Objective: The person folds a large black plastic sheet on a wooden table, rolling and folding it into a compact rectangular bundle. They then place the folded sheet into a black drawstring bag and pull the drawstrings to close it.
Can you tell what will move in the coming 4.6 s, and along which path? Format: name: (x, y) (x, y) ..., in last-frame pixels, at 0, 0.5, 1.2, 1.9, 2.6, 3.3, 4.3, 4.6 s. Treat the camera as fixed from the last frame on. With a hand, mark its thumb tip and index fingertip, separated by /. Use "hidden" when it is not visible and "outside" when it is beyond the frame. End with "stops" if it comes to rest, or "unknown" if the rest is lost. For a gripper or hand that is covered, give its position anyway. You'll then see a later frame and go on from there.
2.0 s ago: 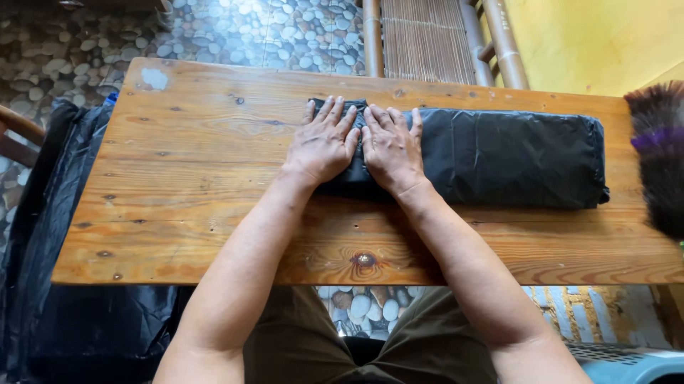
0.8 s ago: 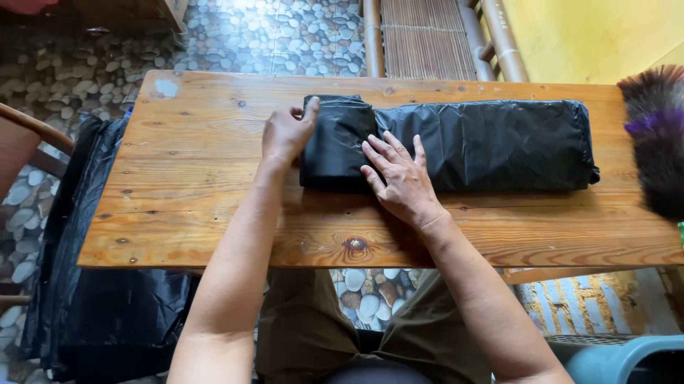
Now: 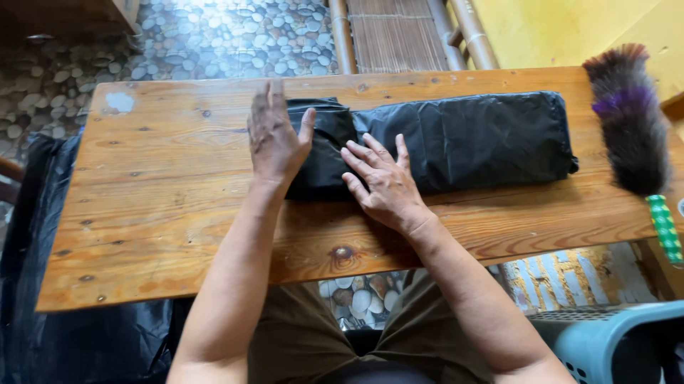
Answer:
black plastic sheet: (427, 144) (420, 147) (419, 149) (415, 149) (415, 145) (407, 145) (380, 152) (381, 151)
left hand: (312, 110)/(279, 79) (361, 147)/(353, 122) (386, 175)/(390, 144) (387, 176)/(390, 144) (386, 173)/(389, 143) (386, 173)/(389, 143) (387, 178)/(414, 137) (387, 177)/(433, 154)
right hand: (344, 177)/(340, 152) (408, 138)/(416, 114) (428, 147)/(434, 126) (560, 174)/(559, 183) (506, 139)/(515, 146) (494, 147)/(519, 123) (433, 168)/(445, 159) (430, 171)/(442, 161)

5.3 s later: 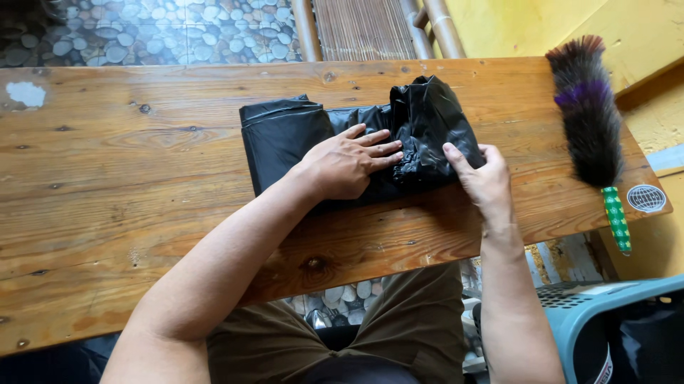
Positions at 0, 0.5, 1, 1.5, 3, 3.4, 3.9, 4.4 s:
black plastic sheet: (361, 144) (363, 143) (360, 144) (383, 142) (363, 144) (356, 144) (353, 145) (358, 144)
left hand: (359, 177)/(400, 158) (361, 178)/(400, 158) (354, 180)/(398, 131) (355, 179)/(394, 146) stops
right hand: (446, 148)/(466, 150) (430, 144)/(447, 140) (426, 176)/(497, 130) (515, 124)/(517, 146) (453, 142)/(476, 107) (456, 161)/(464, 126) (440, 139)/(451, 118) (471, 101)/(456, 101)

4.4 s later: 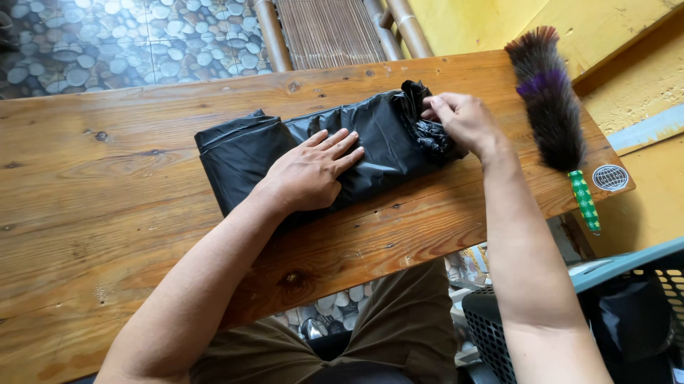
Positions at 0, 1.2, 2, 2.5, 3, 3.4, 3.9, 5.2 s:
black plastic sheet: (329, 153) (331, 154) (327, 151) (324, 149) (333, 147) (331, 141) (298, 148) (295, 154)
left hand: (329, 185)/(362, 149) (341, 171)/(344, 132) (348, 177)/(332, 170) (347, 175)/(331, 169) (348, 179)/(362, 161) (349, 178)/(363, 161) (349, 184)/(339, 179) (329, 149)/(330, 127)
right hand: (436, 101)/(422, 102) (399, 113)/(411, 106) (430, 124)/(450, 116) (436, 139)/(438, 125) (429, 132)/(446, 127) (418, 123)/(439, 112) (357, 164)/(355, 137) (372, 179)/(392, 168)

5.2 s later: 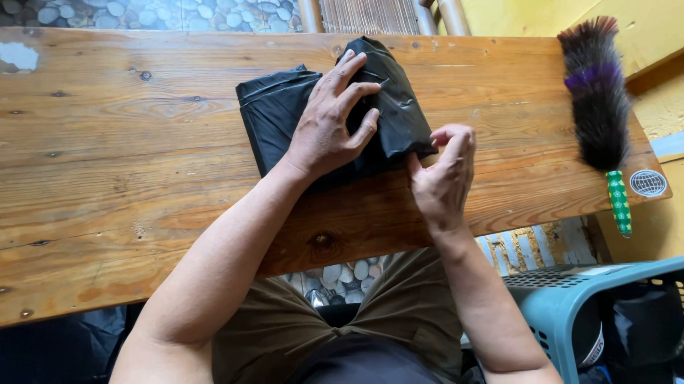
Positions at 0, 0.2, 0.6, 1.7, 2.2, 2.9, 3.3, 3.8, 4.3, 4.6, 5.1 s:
black plastic sheet: (340, 115) (341, 115) (338, 115) (371, 110) (350, 109) (347, 115) (348, 116) (346, 117) (348, 118) (348, 121) (352, 117)
left hand: (376, 113)/(379, 90) (378, 112)/(380, 89) (379, 109)/(379, 85) (367, 98)/(369, 73) (346, 89)/(345, 65) (364, 123)/(371, 73) (369, 140)/(377, 102) (366, 140)/(377, 105) (364, 140)/(372, 108) (362, 143)/(369, 114) (364, 148)/(363, 113)
right hand: (412, 150)/(437, 140) (406, 159)/(415, 166) (369, 155)/(411, 127) (505, 82)/(484, 76) (391, 127)/(393, 124) (382, 130)/(384, 128) (440, 167)/(469, 131) (447, 129)/(435, 99) (375, 112)/(372, 72) (369, 126)/(366, 95) (426, 118)/(441, 115)

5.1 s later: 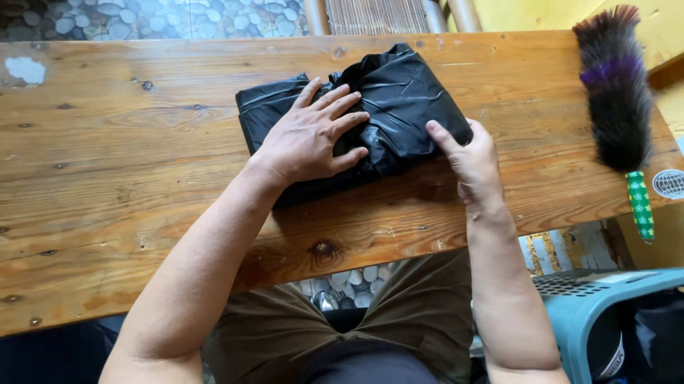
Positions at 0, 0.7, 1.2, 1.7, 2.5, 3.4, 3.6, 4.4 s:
black plastic sheet: (353, 123) (347, 116) (306, 121) (303, 119) (308, 123) (360, 119) (358, 122) (360, 141)
left hand: (364, 155)/(364, 118) (361, 159)/(351, 118) (295, 80)/(308, 78) (267, 70)/(243, 78) (285, 82)/(265, 96) (304, 90)/(309, 109) (304, 100)/(307, 117) (362, 92)/(342, 95)
right hand: (429, 122)/(446, 118) (366, 136)/(391, 122) (344, 165)/(355, 108) (319, 169)/(324, 119) (332, 193)/(301, 146) (375, 109)/(400, 92) (378, 111)/(402, 101) (347, 142)/(362, 39)

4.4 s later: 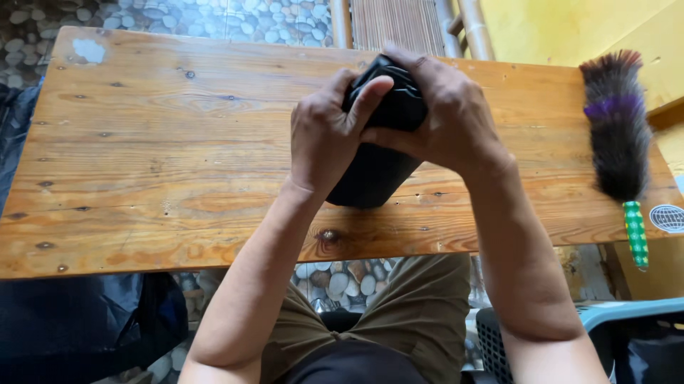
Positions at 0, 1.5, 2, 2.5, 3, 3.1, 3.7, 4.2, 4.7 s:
black plastic sheet: (376, 133) (399, 136) (396, 137) (400, 132) (388, 131) (386, 130) (376, 131) stops
left hand: (384, 88)/(364, 93) (372, 144)/(351, 104) (362, 131)/(362, 123) (361, 96)/(353, 96) (361, 114)/(350, 123) (360, 115)/(350, 123) (364, 115)/(346, 129) (360, 117)/(359, 110) (361, 102)/(349, 121)
right hand: (365, 135)/(388, 46) (429, 125)/(456, 120) (427, 128)/(457, 123) (431, 120)/(456, 108) (389, 146)/(415, 97) (386, 144)/(416, 97) (400, 116)/(419, 116) (409, 112)/(418, 122) (410, 102)/(423, 124)

